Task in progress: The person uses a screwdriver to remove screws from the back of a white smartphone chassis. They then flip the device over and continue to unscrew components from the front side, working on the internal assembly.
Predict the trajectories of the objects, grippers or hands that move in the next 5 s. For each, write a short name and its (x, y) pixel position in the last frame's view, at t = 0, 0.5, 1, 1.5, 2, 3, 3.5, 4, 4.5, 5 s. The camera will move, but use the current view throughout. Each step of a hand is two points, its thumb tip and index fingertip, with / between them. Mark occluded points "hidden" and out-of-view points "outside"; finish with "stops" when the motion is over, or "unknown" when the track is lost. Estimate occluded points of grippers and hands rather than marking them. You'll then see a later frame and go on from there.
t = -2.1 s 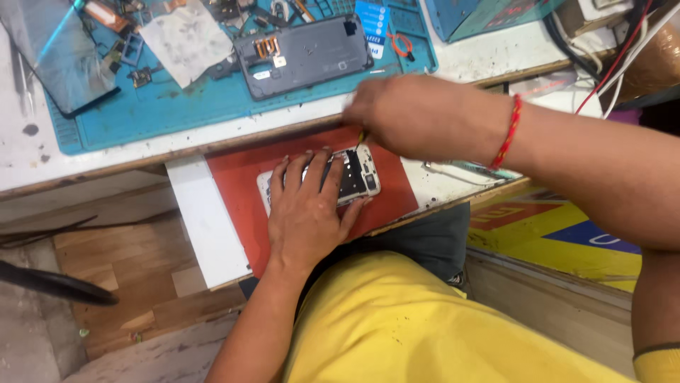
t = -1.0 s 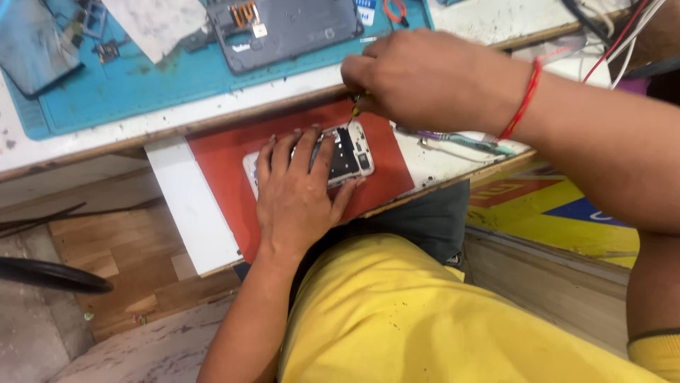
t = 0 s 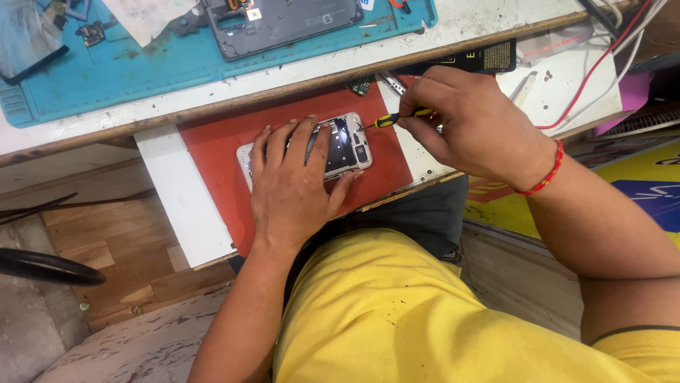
yellow and black screwdriver: (399, 117) (365, 121) (365, 120) (369, 116) (373, 111) (371, 123) (380, 111) (394, 132) (371, 143) (367, 143)
right hand: (401, 124)/(407, 103) (389, 120)/(383, 114) (382, 118)/(379, 104) (382, 125)/(379, 114) (380, 118)/(378, 99) (388, 128)/(379, 111) (386, 123)/(379, 103) (405, 139)/(408, 129) (396, 146)/(387, 136) (395, 142)/(387, 131)

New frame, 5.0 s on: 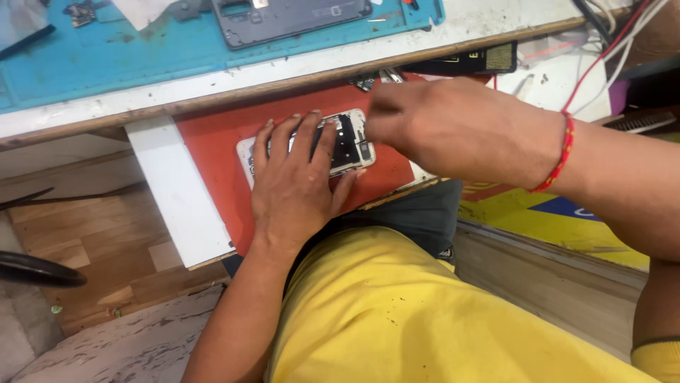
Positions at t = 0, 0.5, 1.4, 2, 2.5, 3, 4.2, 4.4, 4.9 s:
yellow and black screwdriver: (370, 137) (371, 132) (385, 123) (408, 146) (384, 157) (388, 152) (395, 150) (416, 144) (435, 129)
left hand: (354, 173)/(330, 122) (353, 174)/(328, 124) (352, 171)/(327, 123) (350, 170)/(326, 122) (349, 172)/(328, 121) (351, 173)/(329, 122) (353, 172)/(329, 124) (345, 174)/(315, 121) (316, 184)/(287, 125)
right hand: (398, 137)/(390, 126) (405, 142)/(389, 124) (398, 136)/(392, 116) (413, 152)/(419, 137) (422, 171)/(408, 160) (429, 166)/(407, 150) (410, 155)/(405, 142) (420, 151)/(424, 134) (435, 134)/(446, 127)

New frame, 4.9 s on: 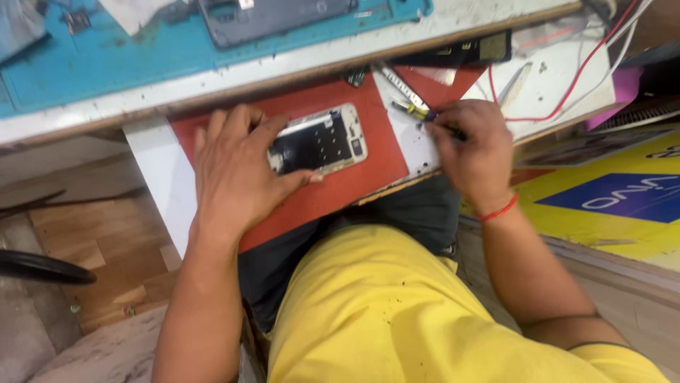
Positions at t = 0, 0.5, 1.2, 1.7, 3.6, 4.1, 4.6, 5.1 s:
white smartphone chassis: (302, 146) (275, 139) (332, 150) (315, 152) (281, 163) (295, 163) (300, 159) (302, 158)
left hand: (312, 178)/(281, 119) (268, 160)/(257, 136) (342, 196)/(351, 179) (326, 194)/(336, 177) (265, 180)/(256, 156) (282, 170)/(273, 147) (290, 172)/(277, 145) (294, 175)/(281, 148)
right hand: (433, 125)/(444, 117) (406, 128)/(371, 121) (396, 96)/(363, 76) (383, 101)/(346, 82) unknown

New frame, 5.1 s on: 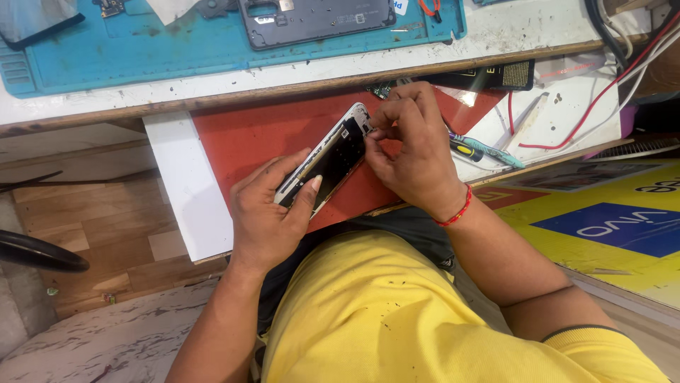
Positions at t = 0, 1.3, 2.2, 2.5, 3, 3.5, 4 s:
white smartphone chassis: (326, 164) (315, 161) (332, 148) (333, 149) (293, 156) stops
yellow and black screwdriver: (462, 148) (462, 148) (462, 148) (462, 148) (440, 139) (432, 144) (376, 137)
left hand: (317, 180)/(307, 152) (296, 167)/(288, 136) (289, 148)/(296, 119) (287, 150)/(296, 120) (234, 127)/(313, 106) (239, 116)/(314, 97) (240, 119)/(318, 104)
right hand: (373, 135)/(380, 114) (362, 0)/(372, 4) (382, 198)/(371, 170) (383, 200)/(366, 174) (446, 151)/(453, 134) (435, 160)/(443, 136) (411, 147)/(411, 140)

